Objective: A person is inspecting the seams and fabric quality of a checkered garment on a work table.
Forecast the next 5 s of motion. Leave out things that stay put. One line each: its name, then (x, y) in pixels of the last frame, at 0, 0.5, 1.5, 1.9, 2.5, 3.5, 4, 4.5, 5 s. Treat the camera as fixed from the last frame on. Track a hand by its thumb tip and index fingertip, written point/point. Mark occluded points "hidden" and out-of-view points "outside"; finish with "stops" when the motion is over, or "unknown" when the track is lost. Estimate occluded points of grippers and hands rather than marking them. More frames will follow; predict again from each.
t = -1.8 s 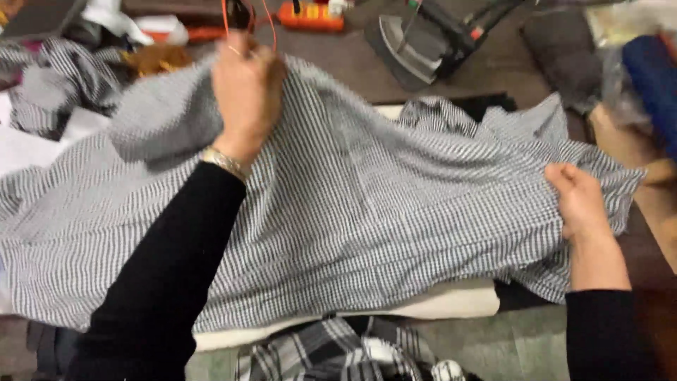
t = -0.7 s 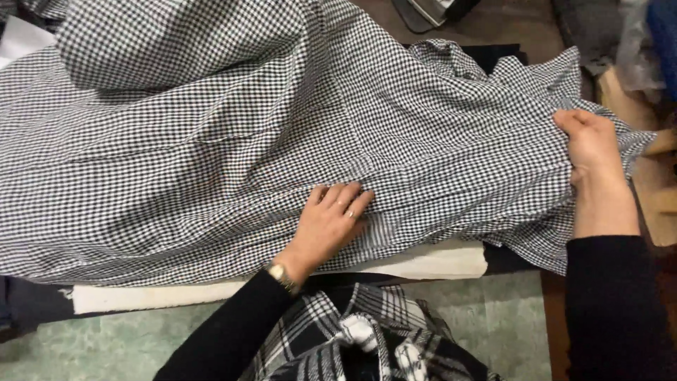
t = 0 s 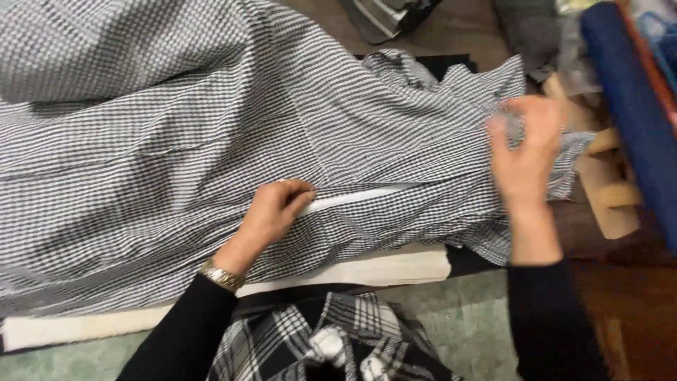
black-and-white checkered garment: (227, 153) (246, 147) (248, 145) (236, 150) (30, 176) outside outside (135, 184) (188, 139)
left hand: (315, 198)/(317, 192) (311, 193)/(316, 189) (125, 272)/(121, 266) (10, 283)/(2, 293) outside outside outside outside (179, 245)/(182, 221)
right hand: (483, 126)/(493, 113) (461, 152)/(466, 151) (338, 178)/(344, 176) (341, 171)/(345, 168) outside outside (27, 255)/(38, 264) (313, 149)/(313, 143) (443, 149)/(435, 147)

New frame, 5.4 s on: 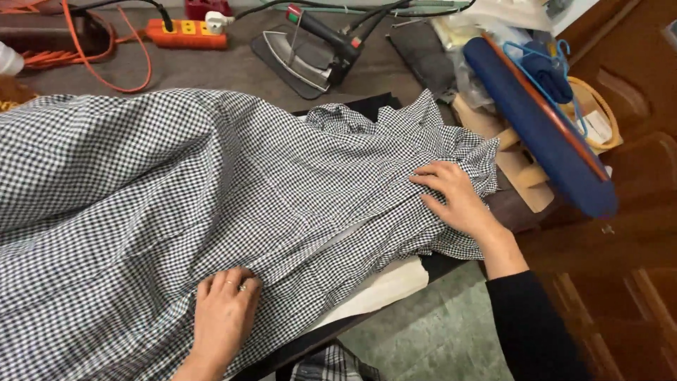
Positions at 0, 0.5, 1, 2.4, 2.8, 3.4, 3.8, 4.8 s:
black-and-white checkered garment: (190, 222) (216, 256) (195, 244) (205, 245) (201, 248) (204, 232) (206, 240) (255, 225)
left hand: (260, 290)/(258, 284) (294, 342)/(296, 336) outside outside outside outside outside (163, 280)/(136, 256)
right hand: (421, 195)/(409, 182) (339, 299)/(321, 276) (321, 290)/(309, 284) (318, 263)/(317, 257) (339, 223)/(338, 220) (404, 136)/(405, 137) (384, 136)/(386, 136) (370, 164)/(364, 163)

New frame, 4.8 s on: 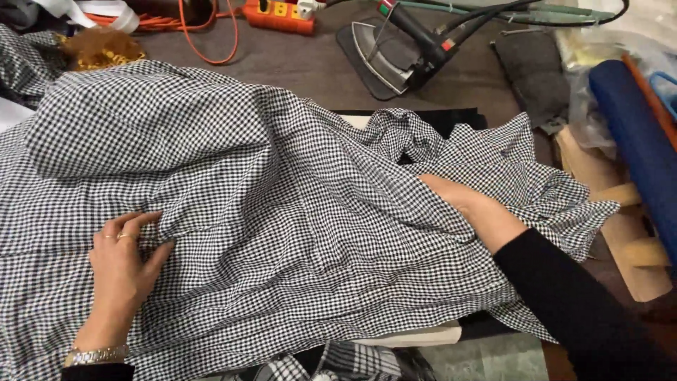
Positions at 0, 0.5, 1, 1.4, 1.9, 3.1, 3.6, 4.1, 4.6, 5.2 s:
black-and-white checkered garment: (270, 217) (276, 212) (280, 223) (283, 224) (265, 204) (272, 215) (254, 225) (247, 227) stops
left hand: (172, 245)/(155, 215) (165, 246)/(152, 222) (93, 241)/(93, 236) (181, 244)/(167, 210) (1, 271)/(16, 260) (88, 313)/(85, 288) (52, 308)/(48, 293) (83, 301)/(80, 289) (79, 283)/(71, 271) (225, 255)/(232, 245)
right hand: (415, 184)/(409, 181) (450, 154)/(434, 147) (418, 204)/(404, 191) (414, 184)/(402, 167) (452, 137)/(444, 140) (397, 206)/(386, 220) (516, 143)/(513, 137) (487, 180)/(488, 166) (498, 179)/(499, 164) (501, 179)/(500, 164)

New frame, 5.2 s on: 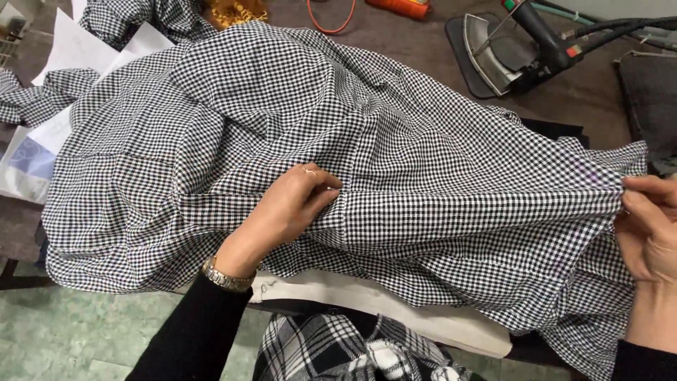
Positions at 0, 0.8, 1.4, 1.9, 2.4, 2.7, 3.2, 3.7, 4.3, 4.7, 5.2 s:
black-and-white checkered garment: (344, 180) (349, 183) (348, 184) (352, 177) (350, 176) (355, 176) (366, 174) (368, 161) (371, 160) (375, 161) (350, 183)
left hand: (336, 195)/(340, 189) (346, 203)/(344, 188) (349, 204)/(348, 190) (351, 203)/(350, 188) (334, 196)/(334, 191) (323, 190)/(307, 194) (349, 196)/(348, 189) (320, 175)/(318, 173) (323, 177)/(321, 176) (305, 190)/(308, 181) (332, 200)/(332, 185)
right hand: (622, 196)/(627, 179) (613, 188)/(617, 174) (583, 169)/(588, 156) (357, 205)/(354, 184) (363, 197)/(360, 192) (367, 191)/(362, 190) (376, 188)/(374, 181) (608, 168)/(591, 156) (583, 182)/(570, 153) (596, 197)/(590, 173) (579, 202)/(573, 184)

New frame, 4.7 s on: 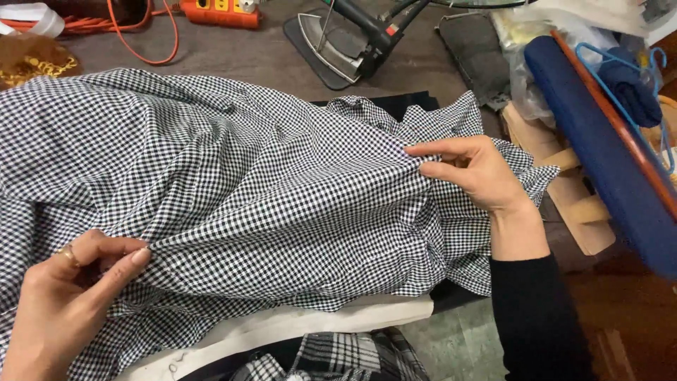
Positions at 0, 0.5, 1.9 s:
black-and-white checkered garment: (206, 206) (197, 234) (193, 232)
left hand: (144, 262)/(147, 250) (171, 266)/(168, 248) (177, 265)/(174, 256)

